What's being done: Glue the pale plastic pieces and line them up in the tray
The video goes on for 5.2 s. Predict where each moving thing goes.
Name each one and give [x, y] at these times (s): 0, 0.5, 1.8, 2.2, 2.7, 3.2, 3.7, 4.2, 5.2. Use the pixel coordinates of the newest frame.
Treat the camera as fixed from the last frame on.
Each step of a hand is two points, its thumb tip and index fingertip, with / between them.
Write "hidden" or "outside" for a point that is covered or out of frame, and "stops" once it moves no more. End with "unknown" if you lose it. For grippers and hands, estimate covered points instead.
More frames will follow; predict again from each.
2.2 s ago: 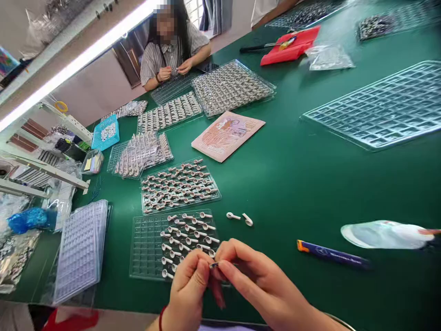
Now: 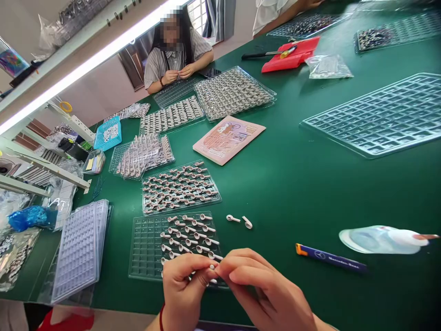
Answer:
pale plastic earbud shell: [233, 219] [233, 219] [233, 219] [233, 219] [233, 219] [233, 219] [233, 219] [233, 216] [252, 255]
small circuit board with wire: [214, 267] [213, 265] [209, 262] [209, 261] [207, 259] [214, 263] [234, 264] [293, 246] [269, 251]
left hand: [216, 268]/[221, 270] [217, 267]/[219, 270] [208, 264]/[205, 263] [206, 260]/[203, 259] [204, 257]/[205, 260] [212, 253]/[214, 261] [237, 253]/[239, 267] [229, 218]/[235, 221] [253, 257]/[249, 255]
right hand: [232, 273]/[232, 285] [231, 275]/[228, 282] [209, 260]/[214, 276] [208, 258]/[216, 272] [210, 256]/[217, 271] [220, 262]/[211, 256] [246, 265]/[236, 261] [301, 253]/[294, 247] [280, 249]/[266, 254]

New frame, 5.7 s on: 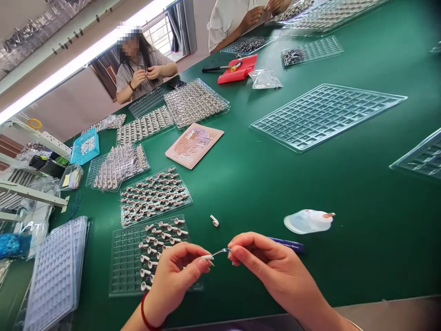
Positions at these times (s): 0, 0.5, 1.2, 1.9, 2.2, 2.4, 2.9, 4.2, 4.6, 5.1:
pale plastic earbud shell: [207, 257] [205, 261] [205, 261] [203, 261] [202, 261] [204, 262] [211, 263] [215, 269] [217, 272] [217, 275]
small circuit board with wire: [226, 250] [234, 264] [233, 266] [233, 265] [234, 264] [233, 265] [222, 263] [222, 266] [222, 270] [223, 272]
left hand: [209, 260]/[212, 261] [207, 264]/[208, 263] [207, 264]/[206, 262] [204, 264]/[206, 263] [204, 262]/[206, 262] [206, 264]/[206, 264] [209, 261]/[212, 267] [217, 270]/[218, 271] [218, 276]/[219, 277] [220, 276]/[219, 281]
right hand: [230, 247]/[230, 254] [240, 269]/[239, 269] [239, 271]/[235, 269] [239, 268]/[238, 271] [240, 267]/[239, 270] [238, 269]/[237, 272] [228, 264]/[229, 267] [226, 267]/[223, 269] [228, 272]/[222, 272] [227, 273]/[224, 276]

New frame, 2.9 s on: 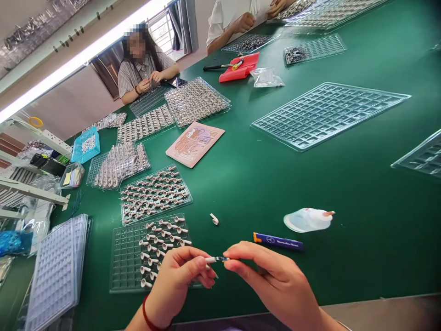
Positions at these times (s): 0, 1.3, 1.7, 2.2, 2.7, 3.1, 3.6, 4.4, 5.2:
pale plastic earbud shell: [210, 260] [215, 265] [217, 269] [217, 271] [218, 274] [219, 276] [219, 277] [221, 280] [222, 300]
small circuit board with wire: [222, 259] [221, 263] [222, 267] [222, 269] [223, 272] hidden hidden hidden hidden
left hand: [208, 258]/[212, 263] [217, 266]/[217, 268] [218, 272]/[218, 274] [219, 273]/[218, 277] [221, 279]/[218, 283] [221, 279]/[219, 283] [221, 279]/[219, 286] [223, 283]/[220, 289] [224, 308]/[221, 306]
right hand: [227, 261]/[228, 263] [225, 264]/[222, 266] [227, 268]/[222, 268] [226, 270]/[223, 272] [226, 275]/[221, 276] [226, 278]/[221, 278] [226, 279]/[222, 277] [227, 281]/[220, 281] [278, 275]/[291, 274]

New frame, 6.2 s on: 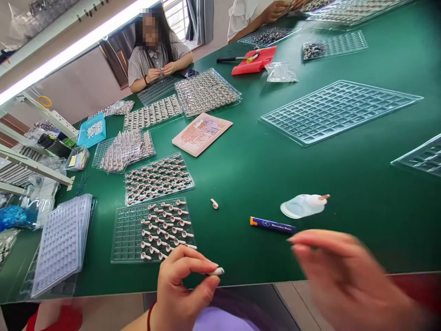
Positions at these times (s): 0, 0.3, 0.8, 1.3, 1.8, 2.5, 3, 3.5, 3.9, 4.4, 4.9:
pale plastic earbud shell: [217, 272] [219, 274] [216, 272] [216, 270] [215, 263] [217, 266] [214, 266] [213, 268] stops
left hand: [216, 278]/[219, 272] [219, 280]/[221, 274] [219, 277]/[220, 275] [217, 274]/[218, 275] [218, 270]/[215, 269] [210, 270]/[219, 263] [211, 269]/[216, 264] [213, 272]/[216, 266] [214, 274]/[215, 268] [213, 275]/[217, 269] [216, 279]/[220, 270]

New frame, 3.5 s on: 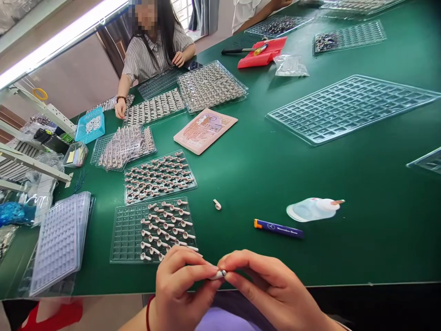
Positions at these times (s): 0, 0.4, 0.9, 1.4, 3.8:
pale plastic earbud shell: [218, 275] [218, 276] [218, 276] [219, 277] [192, 306]
glue bottle with needle tip: [313, 210] [313, 210] [313, 210] [313, 210] [273, 280]
left hand: [217, 279]/[221, 274] [218, 281]/[220, 275] [217, 281]/[221, 277] [220, 286]/[225, 277] [190, 300]/[198, 306]
right hand: [226, 273]/[222, 276] [224, 275]/[221, 281] [223, 275]/[220, 280] [228, 275]/[222, 281] [278, 278]/[273, 253]

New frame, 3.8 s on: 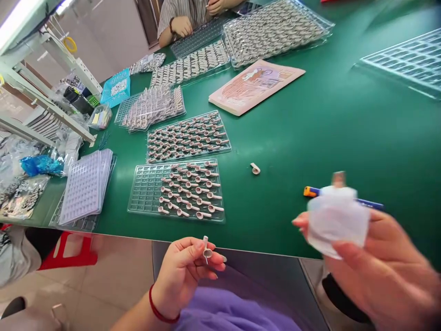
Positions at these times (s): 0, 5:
pale plastic earbud shell: [207, 249] [212, 261]
glue bottle with needle tip: [337, 221] [305, 155]
left hand: [206, 242]/[212, 251] [213, 255]/[216, 264]
right hand: [328, 234]/[324, 212] [247, 256]/[247, 240]

